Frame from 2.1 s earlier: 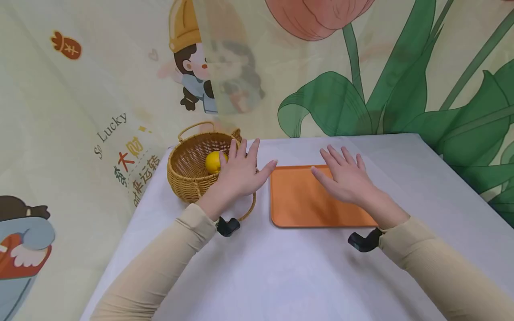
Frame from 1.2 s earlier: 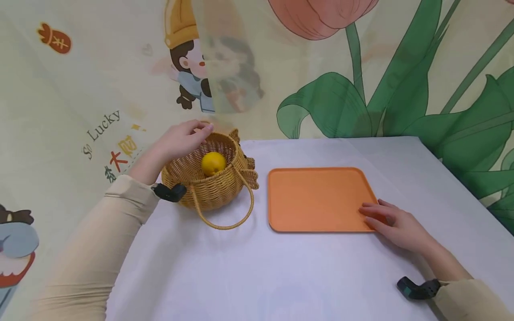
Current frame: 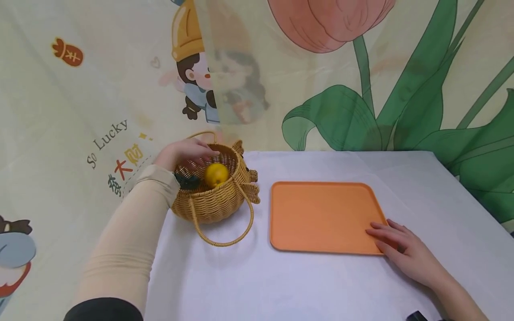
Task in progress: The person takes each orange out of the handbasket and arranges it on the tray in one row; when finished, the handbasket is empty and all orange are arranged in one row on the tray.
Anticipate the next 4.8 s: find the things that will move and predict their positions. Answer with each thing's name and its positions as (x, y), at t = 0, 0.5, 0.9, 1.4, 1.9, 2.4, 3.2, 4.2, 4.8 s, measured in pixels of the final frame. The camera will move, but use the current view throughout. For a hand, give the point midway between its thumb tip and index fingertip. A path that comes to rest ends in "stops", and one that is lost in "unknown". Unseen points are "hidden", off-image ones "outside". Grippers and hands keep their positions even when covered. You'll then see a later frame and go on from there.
yellow orange: (217, 176) (217, 176) (217, 176) (217, 176) (218, 174) (216, 175) (217, 174) (217, 172) (213, 164)
left hand: (214, 155) (217, 159) (217, 163) (220, 170) (221, 167) (221, 168) (219, 168) (220, 165) (214, 156)

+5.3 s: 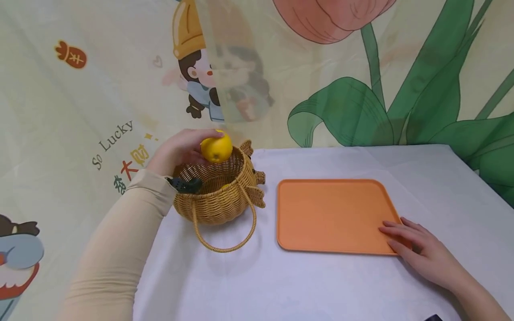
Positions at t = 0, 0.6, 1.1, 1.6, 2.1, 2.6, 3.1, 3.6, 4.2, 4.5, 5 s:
yellow orange: (217, 146) (263, 144) (302, 158) (325, 176) (338, 177) (346, 181) (352, 185) stops
left hand: (219, 137) (266, 134) (303, 151) (326, 168) (337, 172) (345, 175) (351, 178) (352, 176) (351, 175) (352, 175) (347, 173)

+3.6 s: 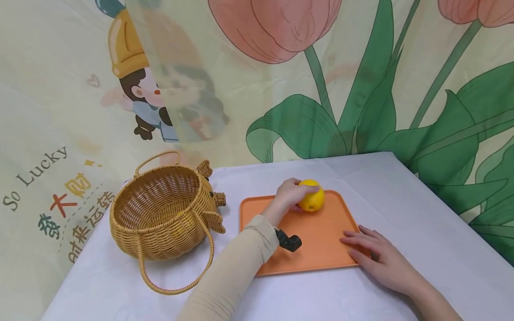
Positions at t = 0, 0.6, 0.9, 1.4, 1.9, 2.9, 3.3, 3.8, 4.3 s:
left hand: (311, 187) (309, 187) (310, 186) (306, 185) (307, 179) (250, 148) (220, 143) (194, 145) (182, 164)

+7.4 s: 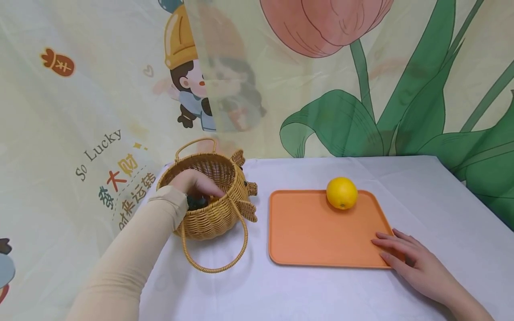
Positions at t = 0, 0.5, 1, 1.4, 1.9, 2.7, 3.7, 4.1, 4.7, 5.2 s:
yellow orange: hidden hidden (213, 188) (213, 192) (214, 189) (214, 182) (213, 166) (216, 155) (249, 152) (281, 159)

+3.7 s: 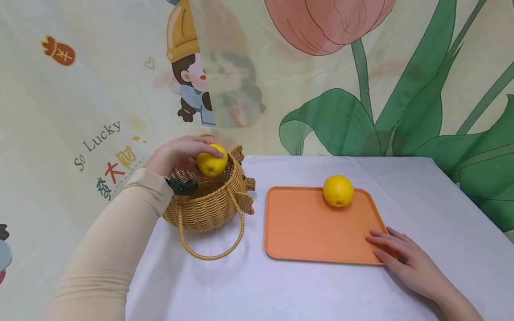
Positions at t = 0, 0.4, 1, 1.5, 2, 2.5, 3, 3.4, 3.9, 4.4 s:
yellow orange: (212, 160) (216, 149) (249, 148) (281, 155) (300, 171) (305, 183) (303, 187) stops
left hand: (219, 151) (220, 140) (252, 137) (285, 145) (305, 163) (310, 175) (304, 181) stops

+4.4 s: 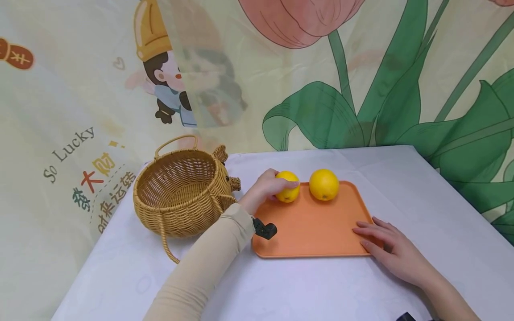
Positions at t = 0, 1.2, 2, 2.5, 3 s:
left hand: (288, 181) (288, 181) (277, 159) (242, 140) unknown

